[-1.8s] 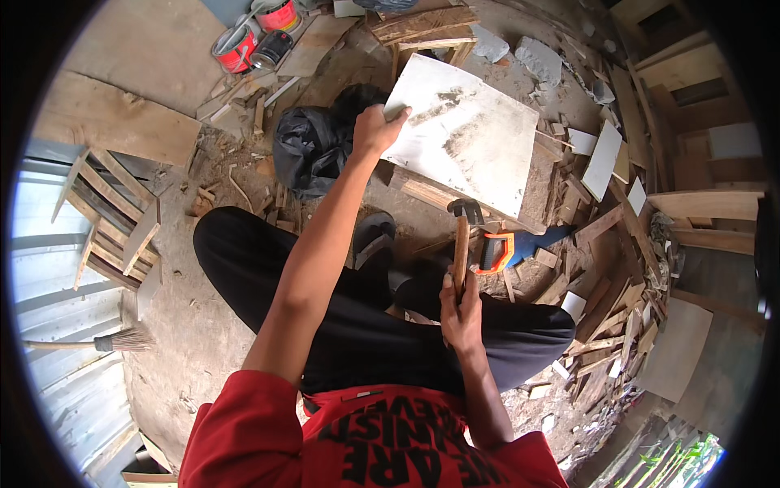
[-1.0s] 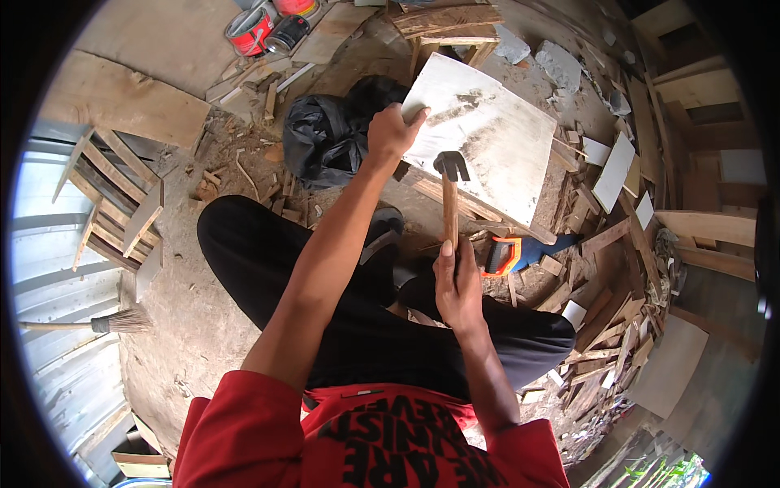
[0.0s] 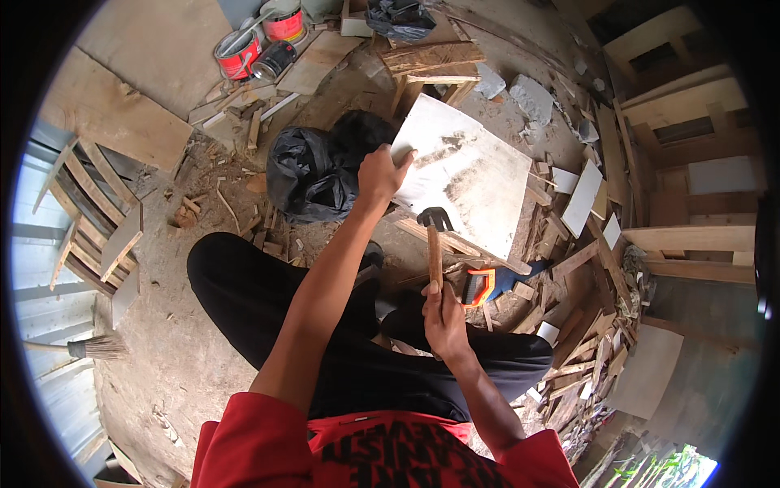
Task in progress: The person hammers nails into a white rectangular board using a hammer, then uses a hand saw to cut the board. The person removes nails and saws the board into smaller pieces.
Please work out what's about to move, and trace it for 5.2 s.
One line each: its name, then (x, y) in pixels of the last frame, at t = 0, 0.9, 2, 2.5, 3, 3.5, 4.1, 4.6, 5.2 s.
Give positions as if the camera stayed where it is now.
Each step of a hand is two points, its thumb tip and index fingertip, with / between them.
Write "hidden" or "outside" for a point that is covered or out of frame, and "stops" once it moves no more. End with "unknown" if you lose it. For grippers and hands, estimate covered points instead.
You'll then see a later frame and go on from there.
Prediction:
claw hammer with wooden handle: (435, 254) (468, 255) (448, 243) (439, 243) (439, 245) (439, 240) (438, 236) stops
left hand: (416, 154)/(391, 158) (414, 156)/(390, 159) (408, 156)/(401, 142) (402, 200)/(408, 194) (402, 208)/(404, 206) (405, 207)/(404, 203) (406, 203)/(404, 199) (403, 212)/(402, 205) (405, 173)/(390, 173)
right hand: (435, 285)/(428, 294) (458, 293)/(434, 299) (447, 266)/(432, 285) (438, 269)/(427, 283) (440, 270)/(427, 285) (437, 265)/(427, 278) (437, 261)/(428, 277) stops

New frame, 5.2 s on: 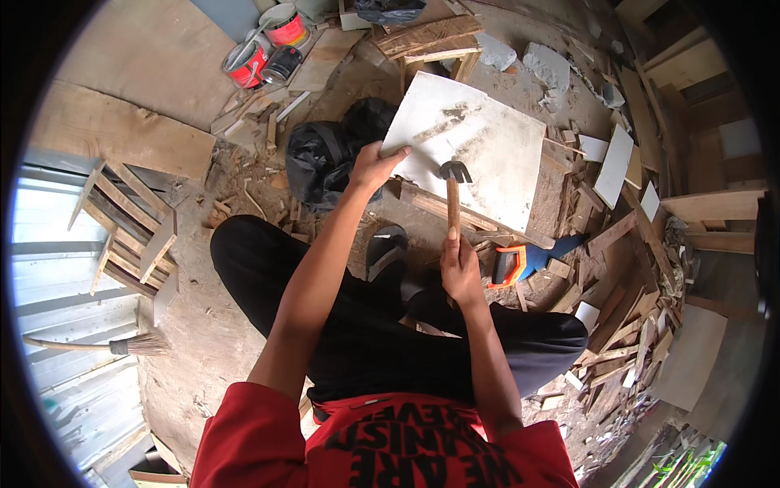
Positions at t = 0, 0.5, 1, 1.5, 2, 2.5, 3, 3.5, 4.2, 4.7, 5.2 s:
claw hammer with wooden handle: (453, 205) (463, 193) (458, 170) (389, 144) (391, 134) (461, 187) (434, 164) (461, 189) (445, 192) (448, 172) (467, 152)
left hand: (411, 150)/(399, 153) (411, 148)/(404, 146) (412, 147)/(406, 146) (410, 149)/(404, 145) (404, 147)/(399, 141) (410, 147)/(403, 146) (424, 139)/(395, 122) (429, 134)/(397, 128) (421, 129)/(402, 127) (419, 131)/(403, 131) (410, 131)/(403, 130)
right hand: (453, 233)/(446, 252) (497, 177)/(472, 185) (428, 130)/(441, 133) (352, 133)/(363, 125) (353, 131)/(369, 141) (440, 176)/(447, 187) (401, 156)/(404, 166) (449, 176)/(449, 178) (477, 183)/(493, 201) (474, 126)/(492, 150) (474, 70)/(486, 83)

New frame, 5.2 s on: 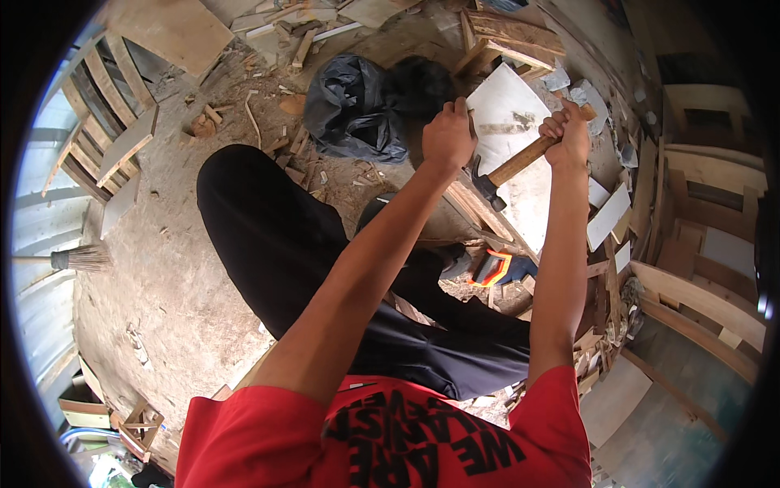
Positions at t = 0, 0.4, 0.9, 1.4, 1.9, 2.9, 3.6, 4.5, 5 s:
claw hammer with wooden handle: (519, 162) (505, 144) (524, 176) (532, 275) (518, 297) (516, 314) (470, 293) (466, 289) (469, 284)
left hand: (472, 115)/(464, 110) (466, 116)/(461, 109) (492, 126)/(454, 114) (484, 121)/(452, 104) (486, 253)/(489, 245) (421, 225)/(406, 223) (372, 102)/(373, 99) (408, 94)/(409, 91) (411, 58)/(405, 57)
right hand: (564, 97)/(569, 114) (526, 66)/(522, 83) (571, 131)/(550, 161) (593, 294)/(570, 310) (594, 319)/(571, 329) (550, 314)/(542, 328) (515, 308)/(489, 307) (499, 302)/(472, 301) (494, 288)/(472, 284)

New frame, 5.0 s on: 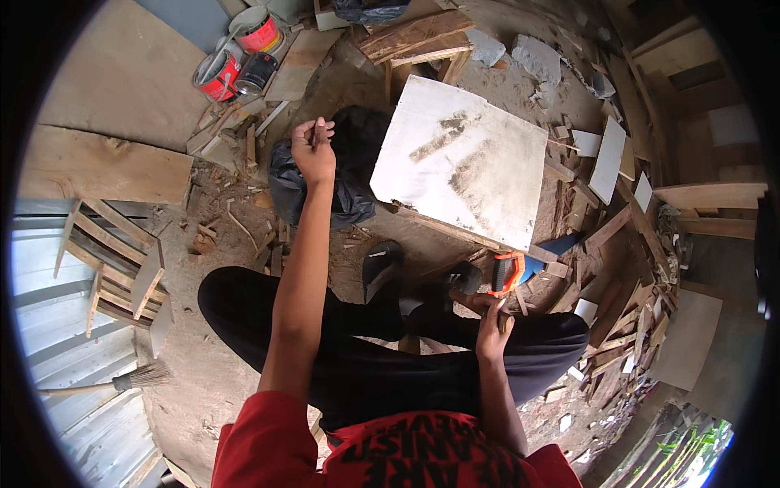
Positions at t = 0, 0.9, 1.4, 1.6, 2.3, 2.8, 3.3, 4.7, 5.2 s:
claw hammer with wooden handle: (473, 304) (488, 302) (486, 305) (485, 305) (471, 320) (459, 321) (458, 317) (440, 232) (441, 233)
small metal nail: (314, 135) (387, 194) (392, 188) (391, 188) (396, 190) (395, 192) (398, 196) (406, 200) (404, 200)
left hand: (324, 121)/(321, 121) (389, 194)/(382, 182) (392, 191)/(388, 181) (393, 194)/(386, 177) (396, 194)/(393, 184) (395, 195)/(389, 184) (396, 198)/(393, 190) (404, 203)/(401, 197) (403, 202)/(400, 194)
right hand: (498, 299)/(477, 302) (508, 295)/(489, 294) (508, 295)/(488, 295) (506, 294)/(486, 294) (458, 341)/(460, 318) (475, 326)/(453, 324) (455, 325)/(451, 322) (455, 285)/(464, 277) (456, 287)/(466, 284)

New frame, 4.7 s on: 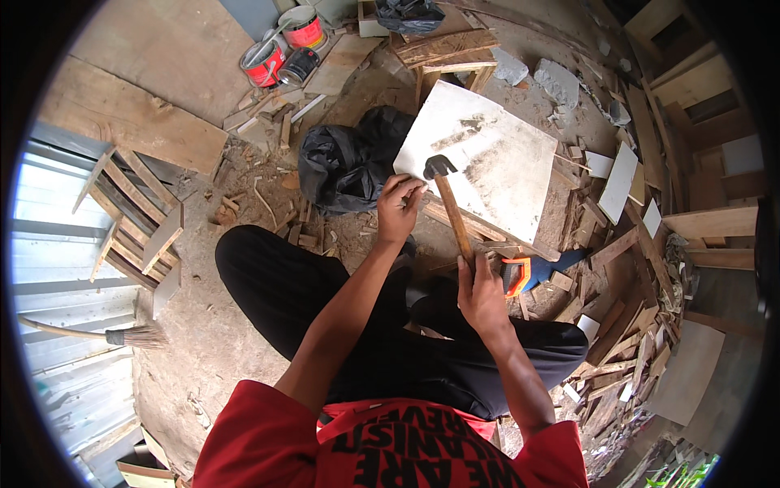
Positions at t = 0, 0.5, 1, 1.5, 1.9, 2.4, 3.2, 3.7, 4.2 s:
left hand: (424, 188)/(421, 182) (423, 187)/(420, 180) (423, 186)/(422, 179) (417, 187)/(419, 178) (426, 185)/(422, 177) (422, 188)/(419, 184) (422, 188)/(419, 184) (416, 186)/(415, 180) (439, 149)/(417, 153)

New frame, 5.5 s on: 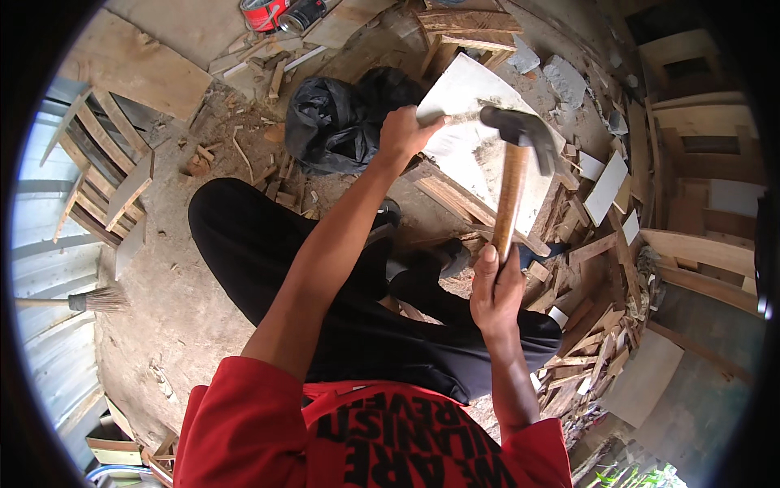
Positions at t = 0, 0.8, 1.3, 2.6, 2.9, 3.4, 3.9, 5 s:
claw hammer with wooden handle: (512, 189) (462, 201) (475, 204) (455, 202) (478, 227) (444, 204) (505, 220) (500, 231)
left hand: (448, 123)/(417, 123) (445, 118)/(420, 116) (445, 120)/(417, 117) (447, 114)/(423, 119) (441, 113)/(421, 118) (439, 113)/(426, 119) (432, 108)/(430, 113) (462, 138)/(456, 103)
right hand: (482, 248)/(485, 250) (461, 251)/(464, 254) (464, 248)/(466, 259) (451, 244)/(459, 254) (459, 254)/(460, 258) (447, 249)/(455, 254) (488, 254)/(472, 268) (487, 266)/(467, 275)

